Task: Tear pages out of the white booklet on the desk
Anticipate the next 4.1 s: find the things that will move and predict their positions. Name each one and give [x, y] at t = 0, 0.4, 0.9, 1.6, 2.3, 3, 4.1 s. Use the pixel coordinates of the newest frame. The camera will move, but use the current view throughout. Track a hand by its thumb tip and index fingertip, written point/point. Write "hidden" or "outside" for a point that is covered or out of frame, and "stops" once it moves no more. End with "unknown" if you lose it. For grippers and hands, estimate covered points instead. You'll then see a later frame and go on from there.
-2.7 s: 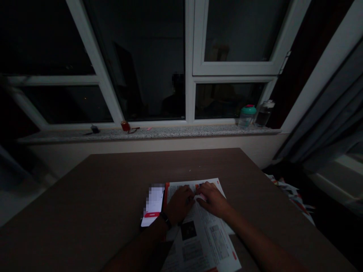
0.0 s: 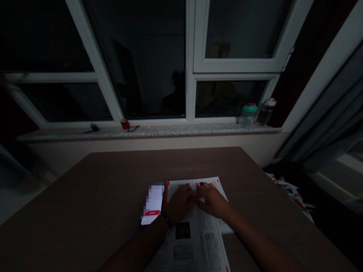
printed page with orange border: [190, 242] [188, 239] [189, 229] [191, 215] [191, 215] [190, 216] [189, 213]
left hand: [194, 198]/[195, 202] [191, 196]/[192, 200] [188, 192]/[190, 192] [187, 206]/[193, 193] [191, 204]/[194, 188] [191, 204]/[194, 188] [194, 206]/[195, 189]
right hand: [199, 202]/[197, 200] [199, 201]/[195, 198] [200, 207]/[195, 195] [200, 199]/[196, 186] stops

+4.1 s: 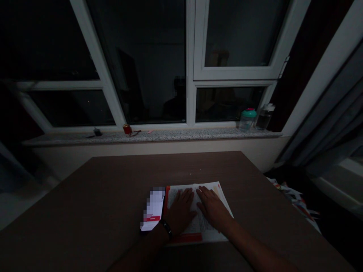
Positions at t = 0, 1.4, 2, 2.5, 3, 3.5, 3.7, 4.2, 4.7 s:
printed page with orange border: [190, 219] [191, 219] [191, 219] [191, 217] [191, 218] [189, 218] [185, 214] stops
right hand: [201, 204]/[197, 191] [201, 204]/[198, 191] [201, 203]/[199, 191] [211, 194]/[208, 188] [197, 205]/[197, 190] [199, 204]/[198, 190] stops

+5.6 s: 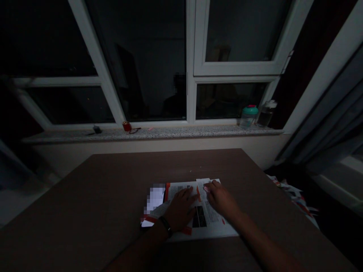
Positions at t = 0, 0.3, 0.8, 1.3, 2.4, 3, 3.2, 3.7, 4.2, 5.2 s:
printed page with orange border: [172, 213] [172, 214] [171, 213] [172, 212] [173, 200] [177, 194] [178, 194] [180, 191] [179, 191] [189, 192]
narrow white printed paper strip: [210, 201] [210, 199] [216, 196] [220, 197] [285, 177] stops
left hand: [194, 210]/[199, 196] [195, 210]/[199, 195] [195, 209]/[197, 194] [194, 208]/[198, 194] [192, 212]/[198, 195] [190, 212]/[202, 199] [190, 212]/[202, 200] [189, 207]/[199, 200] [191, 202]/[196, 201] [194, 208]/[200, 205]
right hand: [210, 191]/[205, 189] [206, 197]/[202, 192] [213, 192]/[211, 192] [199, 193]/[198, 194] [209, 192]/[207, 192] [203, 200]/[202, 199] [202, 207]/[200, 201] [203, 203]/[201, 203] [202, 203]/[199, 202] [210, 190]/[210, 190]

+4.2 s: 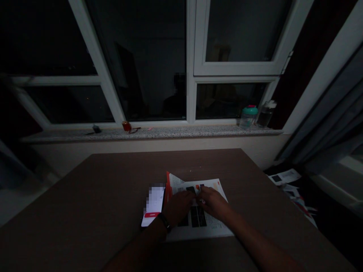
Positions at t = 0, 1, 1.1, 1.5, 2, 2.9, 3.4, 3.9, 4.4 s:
printed page with orange border: [179, 190] [189, 192] [189, 193] [185, 192] stops
right hand: [202, 203]/[199, 202] [210, 190]/[210, 190] [210, 191]/[209, 191] [204, 209]/[202, 207] stops

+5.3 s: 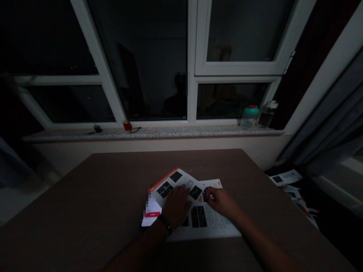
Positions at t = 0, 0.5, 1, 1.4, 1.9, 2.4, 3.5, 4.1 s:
printed page with orange border: [177, 193] [178, 194] [179, 194] [180, 194] [184, 194] [185, 194] [186, 192] [200, 199]
left hand: [189, 202]/[191, 191] [189, 201]/[190, 191] [193, 205]/[193, 192] [193, 206]/[194, 192] [195, 209]/[198, 195] [196, 208]/[198, 195] [196, 208]/[199, 196] [201, 222]/[205, 206]
right hand: [210, 199]/[208, 199] [208, 197]/[204, 187] [201, 202]/[204, 197] [207, 195]/[207, 194] [208, 194]/[211, 193] [209, 194]/[212, 193] [208, 189]/[210, 190] [216, 183]/[214, 178]

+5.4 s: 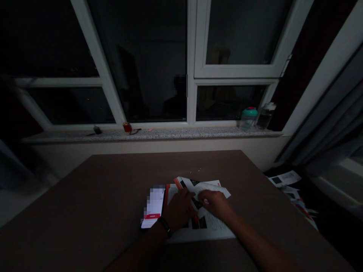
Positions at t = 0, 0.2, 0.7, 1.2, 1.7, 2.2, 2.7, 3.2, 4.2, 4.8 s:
left hand: [194, 212]/[196, 198] [193, 211]/[197, 201] [195, 216]/[195, 206] [195, 211]/[194, 209] [195, 216]/[195, 208] [194, 214]/[196, 207] [192, 212]/[196, 207] [191, 210]/[195, 208] [196, 221]/[200, 206] [195, 221]/[192, 199]
right hand: [205, 201]/[200, 202] [206, 204]/[199, 206] [206, 212]/[200, 216] [201, 209]/[198, 203] [200, 213]/[199, 206] [199, 215]/[198, 207] [199, 216]/[197, 208] [200, 217]/[198, 209] [205, 206]/[199, 201] [201, 212]/[196, 206]

